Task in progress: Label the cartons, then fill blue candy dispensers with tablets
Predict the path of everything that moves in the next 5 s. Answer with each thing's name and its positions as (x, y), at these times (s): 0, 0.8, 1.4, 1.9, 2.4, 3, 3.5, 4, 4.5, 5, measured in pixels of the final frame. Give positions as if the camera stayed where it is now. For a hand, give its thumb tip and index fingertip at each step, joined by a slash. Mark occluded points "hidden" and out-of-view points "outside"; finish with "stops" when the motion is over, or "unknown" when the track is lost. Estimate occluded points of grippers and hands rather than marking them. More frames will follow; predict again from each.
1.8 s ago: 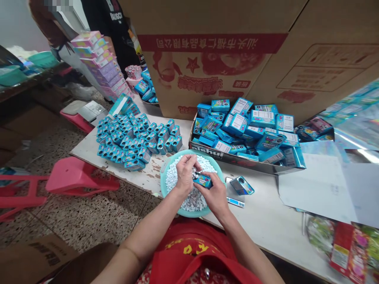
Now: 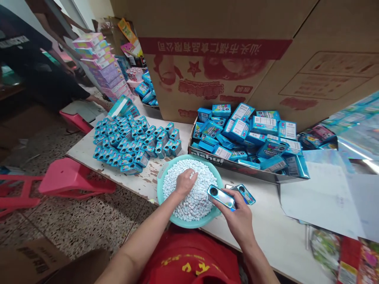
blue candy dispenser box: (221, 197) (223, 195) (210, 189) (209, 185) (208, 183) (209, 184) (217, 187) (289, 226) (282, 220) (281, 225)
blue candy dispenser box: (244, 194) (244, 194) (244, 194) (244, 194) (244, 194) (244, 194) (244, 194) (244, 194) (244, 194) (230, 189)
right hand: (215, 198)/(220, 190) (215, 196)/(220, 189) (203, 190)/(207, 183) (202, 188)/(206, 181) (200, 186)/(204, 179) (202, 184)/(204, 178) (208, 188)/(212, 180) (282, 224)/(293, 226) (263, 210)/(281, 209) (232, 190)/(237, 183)

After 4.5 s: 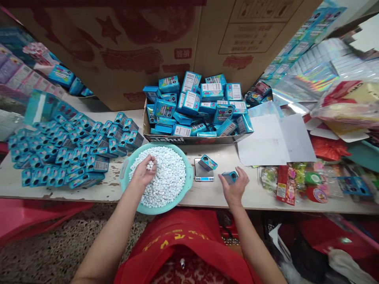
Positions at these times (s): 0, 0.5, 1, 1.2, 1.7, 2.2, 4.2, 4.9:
blue candy dispenser box: (231, 177) (230, 182) (230, 182) (230, 182) (230, 182) (230, 179) (97, 169) (107, 168)
blue candy dispenser box: (207, 163) (188, 167) (170, 172) (169, 171) (208, 165) (207, 165) (218, 176) (191, 177)
left hand: (151, 154)/(152, 158) (147, 145)/(153, 156) (145, 150)/(156, 156) (147, 151)/(156, 153) (143, 154)/(145, 155) (148, 158)/(149, 160) (101, 171)/(95, 165) (161, 171)/(159, 171)
right hand: (220, 173)/(233, 167) (185, 170)/(188, 161) (164, 175)/(166, 166) (163, 175)/(166, 165) (205, 166)/(210, 161) (227, 173)/(231, 168) (215, 176)/(225, 173) (182, 181)/(190, 171)

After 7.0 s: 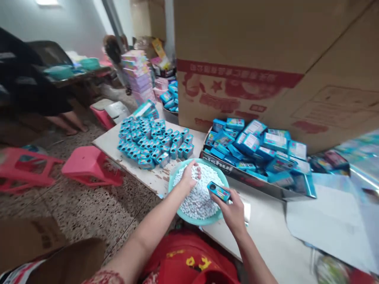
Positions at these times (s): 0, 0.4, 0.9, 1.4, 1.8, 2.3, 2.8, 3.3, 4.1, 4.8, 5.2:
blue candy dispenser box: (219, 192) (212, 187) (207, 182) (215, 184) (233, 191) (229, 191) (247, 194) (250, 202) stops
right hand: (214, 194)/(220, 189) (207, 186)/(211, 182) (203, 184)/(206, 179) (211, 185)/(216, 180) (230, 193)/(235, 188) (226, 193)/(231, 188) (245, 194)/(250, 190) (253, 204)/(259, 201) (273, 216)/(271, 216) (267, 207)/(262, 206) (256, 204)/(258, 201)

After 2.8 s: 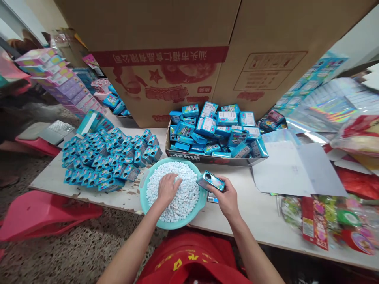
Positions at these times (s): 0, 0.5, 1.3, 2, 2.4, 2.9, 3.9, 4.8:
blue candy dispenser box: (211, 182) (221, 185) (220, 184) (220, 184) (221, 184) (215, 182) (166, 173) (121, 179)
left hand: (181, 179)/(180, 176) (184, 185)/(180, 174) (182, 180)/(180, 173) (178, 178)/(179, 174) (176, 175)/(178, 175) (178, 170)/(180, 171) (164, 179)/(163, 170) (126, 184)/(121, 177)
right hand: (208, 185)/(214, 178) (222, 186)/(228, 181) (240, 190)/(240, 189) (234, 184)/(232, 183) (225, 185)/(227, 181) (212, 185)/(215, 178) (190, 167)/(193, 157) (191, 147)/(191, 142)

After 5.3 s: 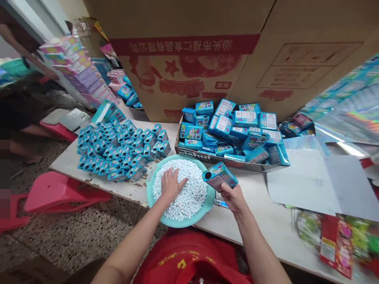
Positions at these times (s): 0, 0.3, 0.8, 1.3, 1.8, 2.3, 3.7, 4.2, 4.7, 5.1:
blue candy dispenser box: (220, 176) (221, 181) (198, 186) (213, 195) (200, 193) (270, 210) hidden hidden hidden hidden
small silver digital scale: (223, 198) (223, 198) (223, 198) (223, 198) (223, 198) (223, 198) hidden (71, 196) outside outside
left hand: (185, 179)/(179, 170) (187, 176)/(184, 170) (187, 181)/(188, 180) (194, 178)/(188, 172) (184, 168)/(183, 172) (189, 183)/(191, 180) (243, 181)/(233, 183) (47, 187)/(63, 186) outside outside
right hand: (219, 182)/(217, 174) (221, 186)/(224, 179) (194, 196)/(199, 186) (212, 189)/(215, 182) (192, 194)/(198, 186) (259, 203)/(272, 205) unknown

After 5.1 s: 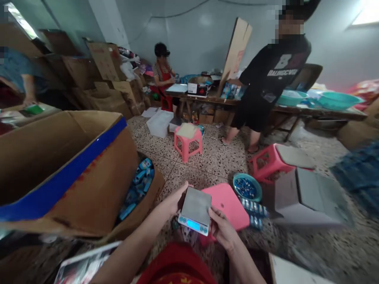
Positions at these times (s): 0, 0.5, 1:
small silver digital scale: (195, 210) (181, 115) (172, 93)
left hand: (189, 180)/(193, 188) (178, 125)/(179, 126) (168, 101)/(168, 102)
right hand: (207, 209)/(205, 207) (188, 123)/(190, 124) (176, 97)/(177, 99)

